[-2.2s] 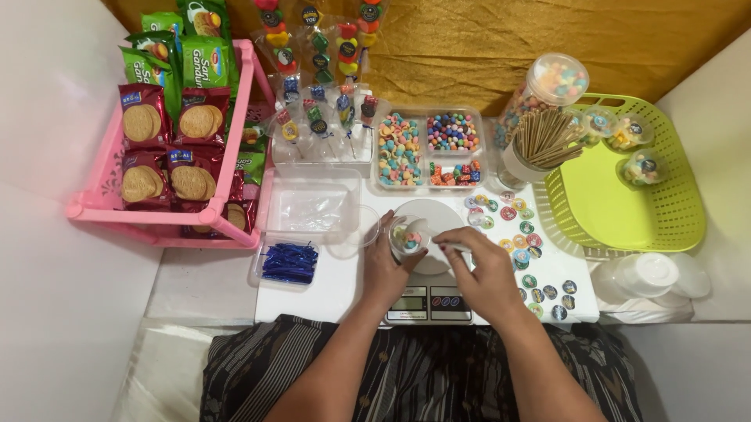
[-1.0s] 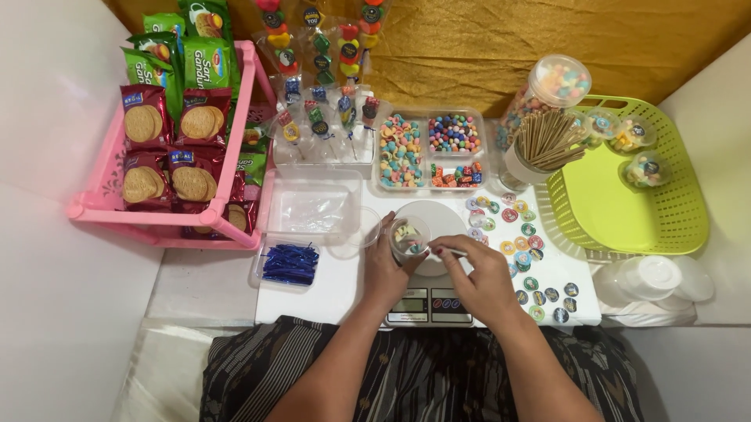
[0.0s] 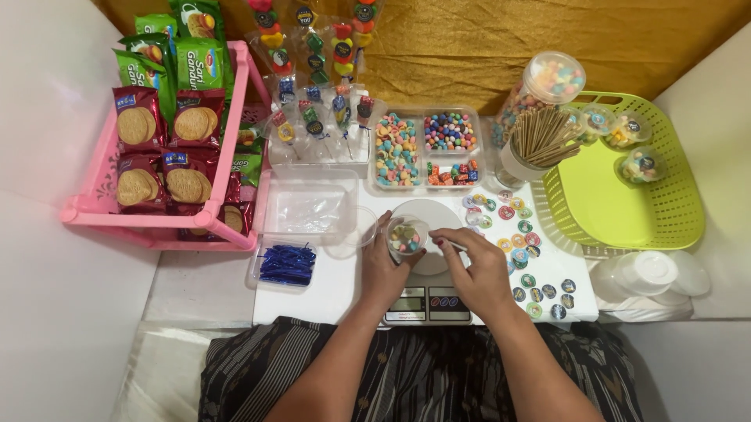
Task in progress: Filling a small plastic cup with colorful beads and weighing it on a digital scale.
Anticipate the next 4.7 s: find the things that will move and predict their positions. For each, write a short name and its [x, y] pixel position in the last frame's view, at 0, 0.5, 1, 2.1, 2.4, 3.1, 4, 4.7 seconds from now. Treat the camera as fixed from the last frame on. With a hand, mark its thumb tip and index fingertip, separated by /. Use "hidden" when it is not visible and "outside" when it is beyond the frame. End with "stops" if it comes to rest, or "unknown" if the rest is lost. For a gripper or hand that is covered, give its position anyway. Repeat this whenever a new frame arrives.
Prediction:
right hand: [444, 239]/[431, 234] [433, 248]/[420, 245] [430, 252]/[418, 244] [448, 251]/[436, 248] [437, 251]/[422, 248] [435, 250]/[423, 249] [441, 251]/[426, 251] [442, 247]/[429, 245]

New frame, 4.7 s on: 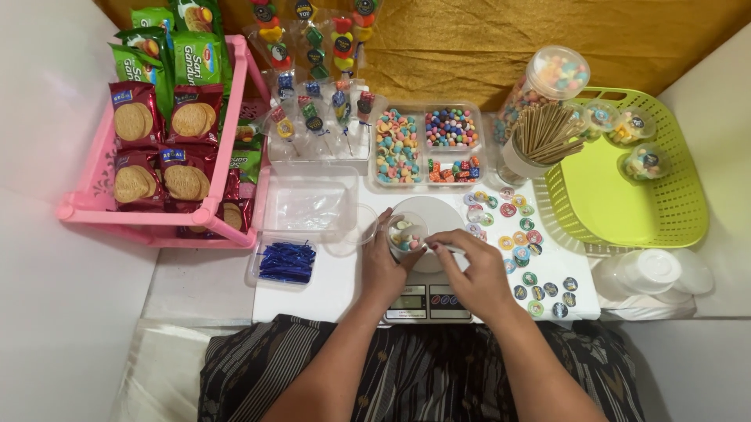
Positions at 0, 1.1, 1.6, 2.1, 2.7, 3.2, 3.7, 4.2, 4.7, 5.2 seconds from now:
small metal spoon: [429, 243] [429, 241] [423, 246] [436, 183] [420, 166] [420, 166] [423, 165] [435, 169] [446, 229] [427, 252]
right hand: [441, 245]/[428, 243] [438, 241]/[424, 235] [429, 245]/[418, 243] [449, 185]/[436, 177] [435, 164]/[422, 162] [434, 162]/[419, 162] [445, 162]/[431, 158] [466, 170]/[450, 163] [474, 232]/[454, 224] [433, 254]/[421, 251]

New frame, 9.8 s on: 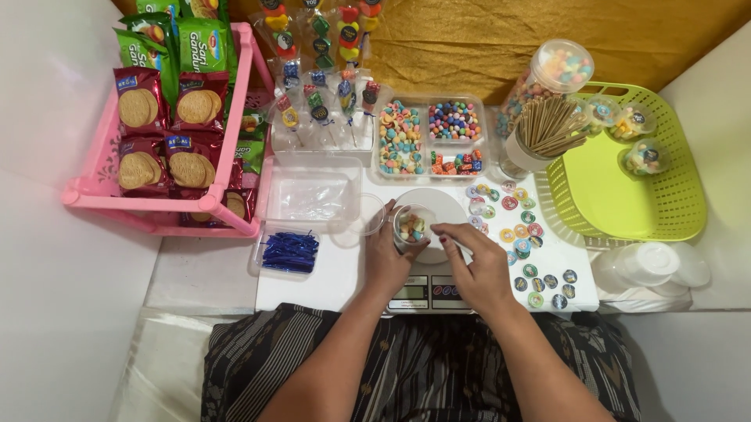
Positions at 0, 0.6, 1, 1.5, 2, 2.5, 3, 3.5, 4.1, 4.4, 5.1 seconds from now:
small metal spoon: [437, 234] [430, 241] [436, 242] [436, 240] [429, 237] [427, 243] [429, 240] [430, 159] [419, 148] [424, 150] [435, 153]
right hand: [445, 235]/[432, 228] [442, 243]/[430, 242] [449, 242]/[437, 245] [445, 238]/[430, 234] [439, 239]/[425, 235] [433, 245]/[424, 244] [444, 238]/[428, 237] [439, 163]/[429, 158] [427, 144]/[416, 141] [437, 146]/[427, 143] [456, 156]/[445, 150]

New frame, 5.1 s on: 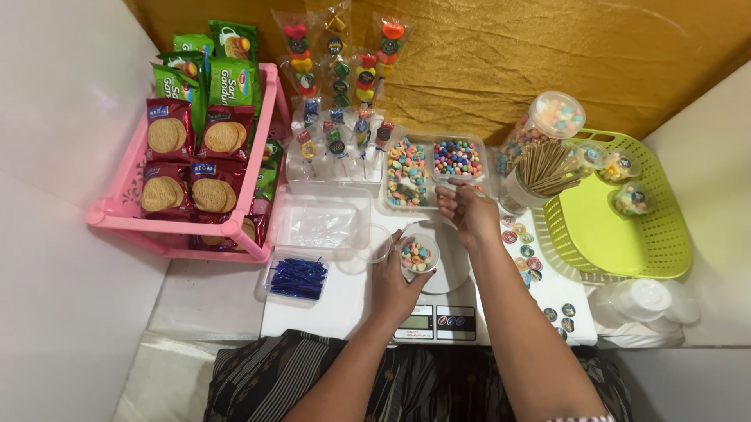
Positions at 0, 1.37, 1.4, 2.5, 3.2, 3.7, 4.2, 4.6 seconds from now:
small metal spoon: [444, 185] [447, 271] [450, 272] [444, 269] [437, 275] [435, 272] [440, 274] [443, 276]
right hand: [464, 189]/[452, 182] [461, 288]/[450, 277] [466, 287]/[455, 279] [452, 281]/[444, 267] [442, 279]/[433, 272] [447, 280]/[435, 274] [451, 288]/[442, 277] [451, 287]/[441, 274]

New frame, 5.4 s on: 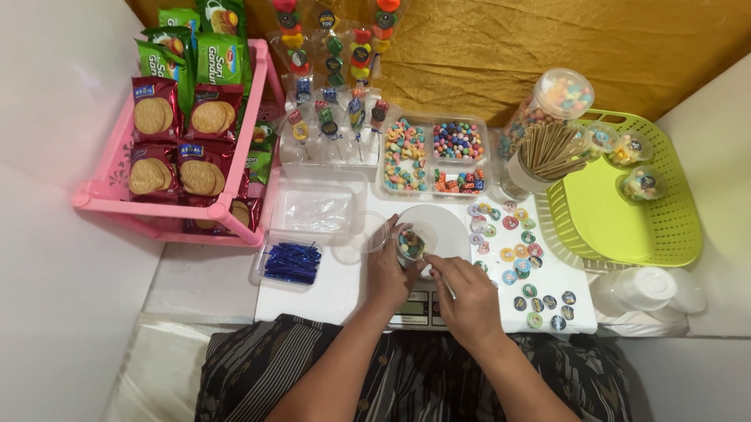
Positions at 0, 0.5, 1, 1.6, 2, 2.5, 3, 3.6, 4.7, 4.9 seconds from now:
small metal spoon: [428, 259] [441, 251] [454, 246] [458, 243] [455, 243] [430, 258] [433, 262] [443, 261] [429, 258] [439, 260]
right hand: [436, 273]/[429, 256] [452, 257]/[440, 253] [474, 236]/[451, 240] [479, 234]/[460, 235] [474, 243]/[456, 242] [444, 268]/[432, 265] [445, 275]/[437, 267] [457, 261]/[445, 262] [439, 270]/[429, 268] [455, 264]/[442, 263]

